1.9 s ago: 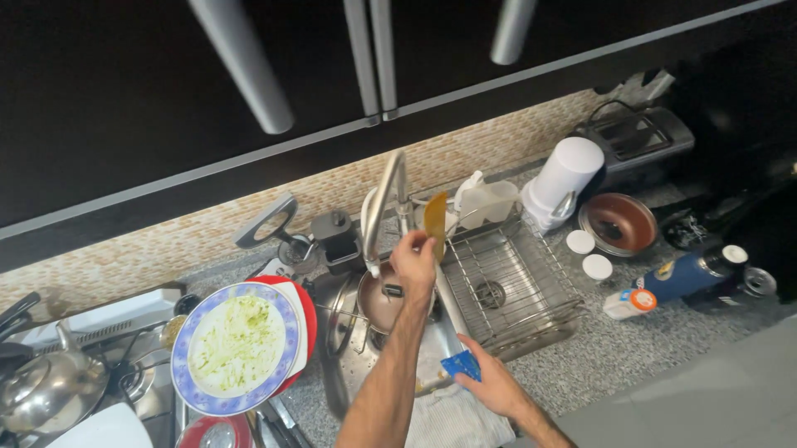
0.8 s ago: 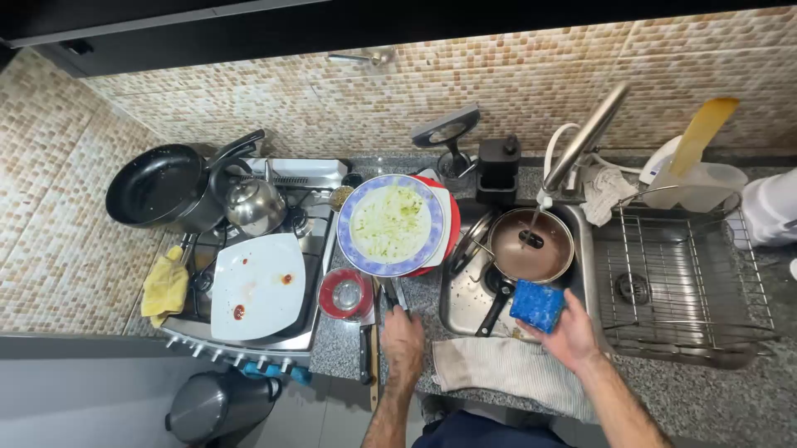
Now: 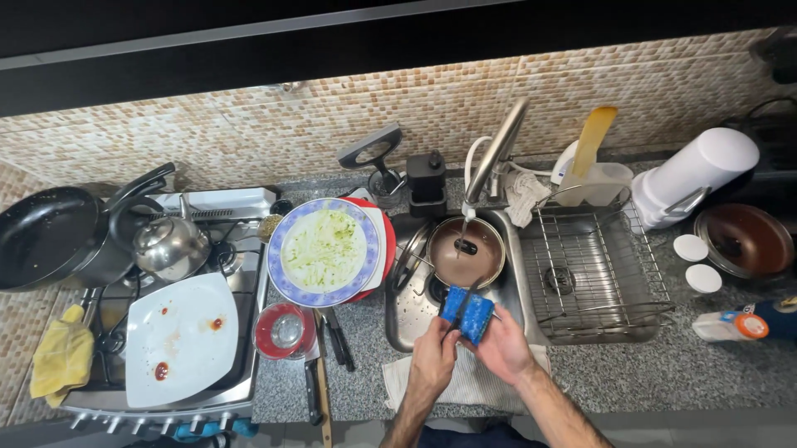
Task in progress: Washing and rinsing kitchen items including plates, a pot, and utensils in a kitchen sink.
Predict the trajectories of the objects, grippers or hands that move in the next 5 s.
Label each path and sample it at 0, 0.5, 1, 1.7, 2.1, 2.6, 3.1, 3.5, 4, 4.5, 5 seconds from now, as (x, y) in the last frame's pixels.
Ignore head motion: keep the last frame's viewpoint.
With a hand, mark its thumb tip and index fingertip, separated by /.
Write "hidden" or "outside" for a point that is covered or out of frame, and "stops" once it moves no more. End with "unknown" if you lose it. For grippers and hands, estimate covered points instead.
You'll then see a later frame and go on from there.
blue sponge: (470, 314) (508, 259) (506, 245) (506, 303) (513, 308) (513, 312) (508, 295) (507, 301) (516, 303) (525, 313) (514, 313)
small black-handled knife: (462, 307) (470, 308) (455, 293) (462, 233) (461, 236) (461, 235) (460, 241) (460, 240) (474, 241) (520, 196) (576, 142)
left hand: (451, 334)/(445, 334) (461, 327)/(457, 335) (451, 312)/(452, 318) (463, 249)/(470, 243) (464, 252)/(458, 241) (464, 253)/(457, 244) (461, 267)/(456, 257) (461, 263)/(456, 255) (468, 256)/(465, 245) (573, 157)/(575, 151) (490, 289)/(493, 280)
right hand: (497, 303)/(462, 304) (506, 262)/(500, 262) (505, 244)/(500, 246) (515, 297)/(502, 295) (525, 303)/(510, 302) (525, 308)/(511, 306) (522, 292)/(507, 290) (521, 296)/(506, 294) (530, 299)/(513, 297) (537, 311)/(521, 305) (528, 309)/(512, 307)

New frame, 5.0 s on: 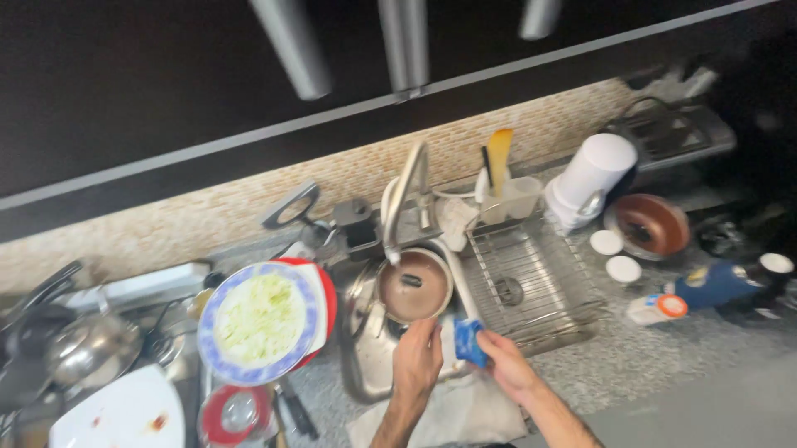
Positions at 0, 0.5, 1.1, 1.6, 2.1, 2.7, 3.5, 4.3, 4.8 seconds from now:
blue sponge: (470, 341) (421, 360) (440, 359) (468, 333) (462, 323) (468, 339) (477, 366) stops
small black-handled knife: (290, 408) (293, 395) (349, 411) (403, 269) (404, 267) (409, 265) (403, 277) (391, 282) (360, 308)
left hand: (438, 327)/(439, 317) (316, 402)/(305, 414) (359, 412)/(349, 411) (411, 292)/(413, 283) (412, 286)/(415, 276) (418, 284)/(421, 274) (411, 287)/(412, 276) (387, 306)/(386, 297) (355, 328)/(353, 324)
right hand: (481, 334)/(467, 335) (445, 336)/(432, 340) (461, 337)/(449, 343) (495, 320)/(478, 324) (491, 318)/(475, 320) (470, 344)/(472, 312) (399, 268)/(400, 265) (401, 309)/(406, 304) (303, 418)/(311, 405)

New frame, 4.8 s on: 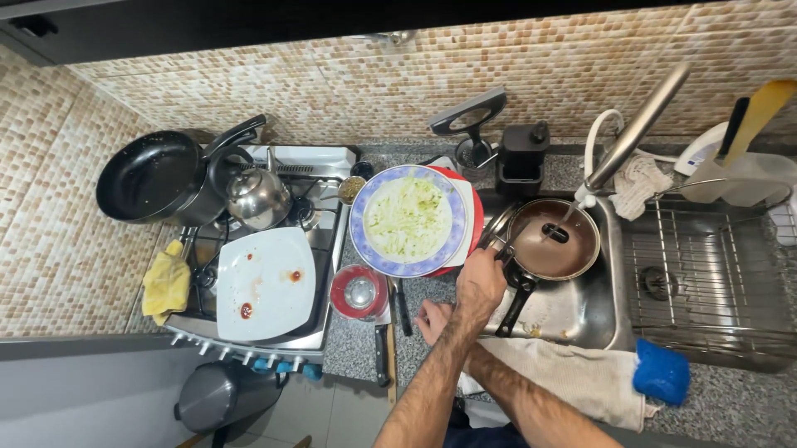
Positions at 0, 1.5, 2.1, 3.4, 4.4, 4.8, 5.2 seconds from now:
small black-handled knife: (508, 243) (549, 255) (552, 249) (545, 247) (555, 236) stops
large black-handled chef's knife: (381, 330) (612, 305) (605, 305) (617, 293) (594, 301) (604, 293) (615, 287)
left hand: (499, 261)/(496, 256) (537, 269)/(540, 274) (535, 264)/(537, 263) (528, 253)/(527, 249) stops
right hand: (416, 321)/(425, 313) (645, 365)/(657, 363) (634, 362)/(650, 351) (650, 357)/(665, 353) (639, 354)/(650, 348) (641, 353)/(656, 351) (636, 353)/(649, 345)

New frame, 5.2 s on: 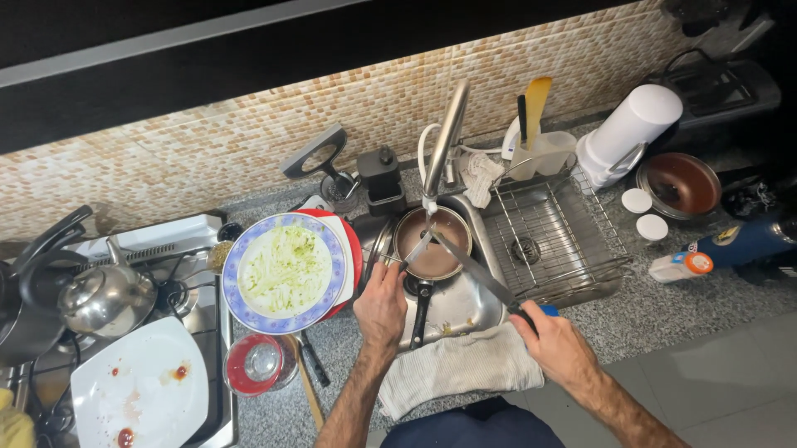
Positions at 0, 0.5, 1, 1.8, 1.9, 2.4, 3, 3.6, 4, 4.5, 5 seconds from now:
small black-handled knife: (415, 254) (415, 254) (385, 264) (417, 256) (417, 251) (408, 247) (427, 245) (400, 304) (345, 348) (307, 387) (301, 406)
large black-handled chef's knife: (482, 276) (485, 277) (485, 291) (469, 254) (472, 254) (487, 254) (456, 259) (479, 300) (375, 361) (340, 370) (359, 351)
black-handled fork: (310, 356) (310, 356) (310, 356) (310, 356) (310, 356) (310, 356) (310, 356) (310, 356) (310, 356) (310, 356) (327, 355)
left hand: (403, 274)/(399, 264) (403, 274)/(400, 264) (389, 273)/(389, 268) (414, 265)/(413, 264) (417, 260)/(415, 257) (405, 256)/(406, 259) (421, 258)/(422, 260) (392, 326)/(391, 328) (344, 374)/(347, 374) (312, 413)/(314, 410) (299, 429)/(304, 423)
right hand: (509, 328)/(517, 316) (512, 328)/(522, 322) (521, 333)/(531, 324) (503, 287)/(519, 278) (505, 288)/(521, 278) (514, 283)/(528, 281) (484, 262)/(477, 284) (515, 324)/(523, 343) (411, 377)/(424, 366) (352, 390)/(366, 374) (324, 386)/(338, 372)

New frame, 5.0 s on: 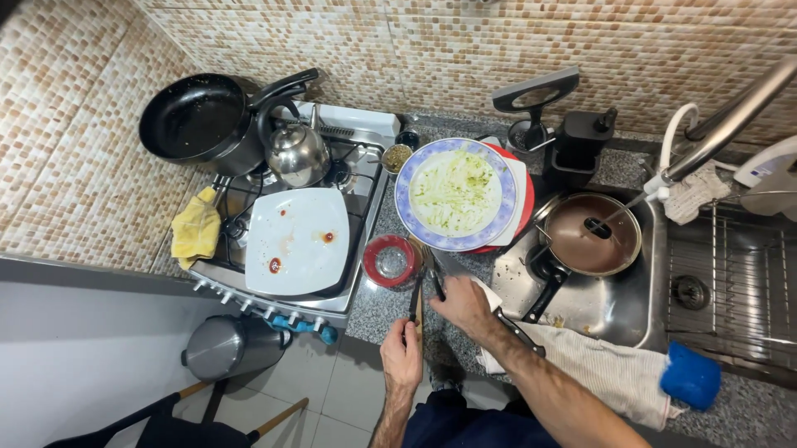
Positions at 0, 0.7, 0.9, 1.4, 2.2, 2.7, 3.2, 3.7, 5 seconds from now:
small black-handled knife: (413, 305) (609, 279) (633, 285) (633, 288) (656, 272) (610, 285) (655, 267) (621, 273) (616, 277)
black-handled fork: (436, 277) (567, 283) (580, 288) (578, 268) (573, 265) (580, 256) (574, 257) (576, 253) (582, 245)
left hand: (408, 322)/(410, 320) (592, 296)/(604, 303) (605, 298)/(608, 295) (587, 278)/(586, 266) (586, 274)/(579, 256) (589, 277)/(589, 238) (582, 276)/(585, 244) (588, 271)/(583, 259) (592, 263)/(583, 258)
right hand: (435, 300)/(450, 295) (608, 317)/(620, 310) (617, 298)/(624, 295) (646, 300)/(638, 307) (654, 289)/(664, 291) (632, 300)/(645, 300) (667, 278)/(678, 285) (635, 297)/(647, 298) (637, 301)/(655, 303)

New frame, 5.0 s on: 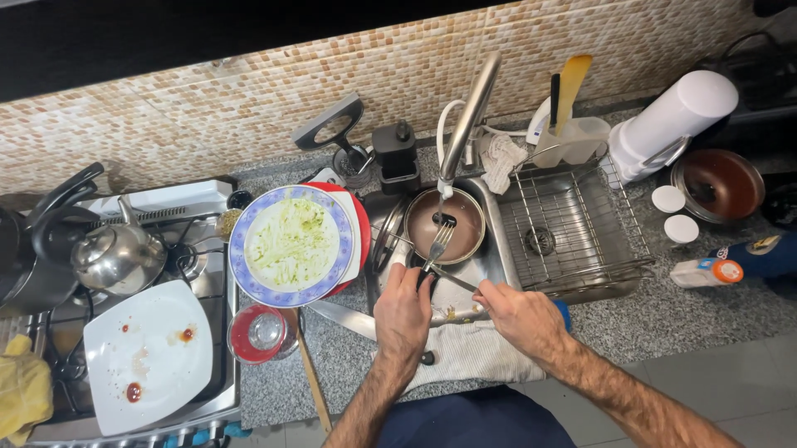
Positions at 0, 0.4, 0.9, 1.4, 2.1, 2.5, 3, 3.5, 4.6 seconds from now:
small black-handled knife: (457, 281) (470, 248) (473, 244) (477, 243) (479, 202) (439, 202) (441, 219) (445, 228) (319, 328)
black-handled fork: (433, 255) (432, 257) (432, 252) (431, 254) (437, 216) (432, 224) (417, 220) (412, 205) (379, 301)
left hand: (428, 280)/(421, 277) (428, 279)/(420, 276) (425, 278)/(418, 274) (425, 278)/(416, 271) (438, 228)/(442, 224) (439, 227)/(443, 218) (430, 233)/(431, 230) (424, 210)/(426, 210) (262, 311)/(263, 320)
right hand: (478, 297)/(493, 293) (484, 278)/(495, 276) (487, 269)/(497, 266) (491, 271)/(500, 269) (472, 225)/(469, 224) (429, 209)/(431, 205) (439, 221)/(433, 227) (459, 250)/(453, 258) (395, 321)/(394, 312)

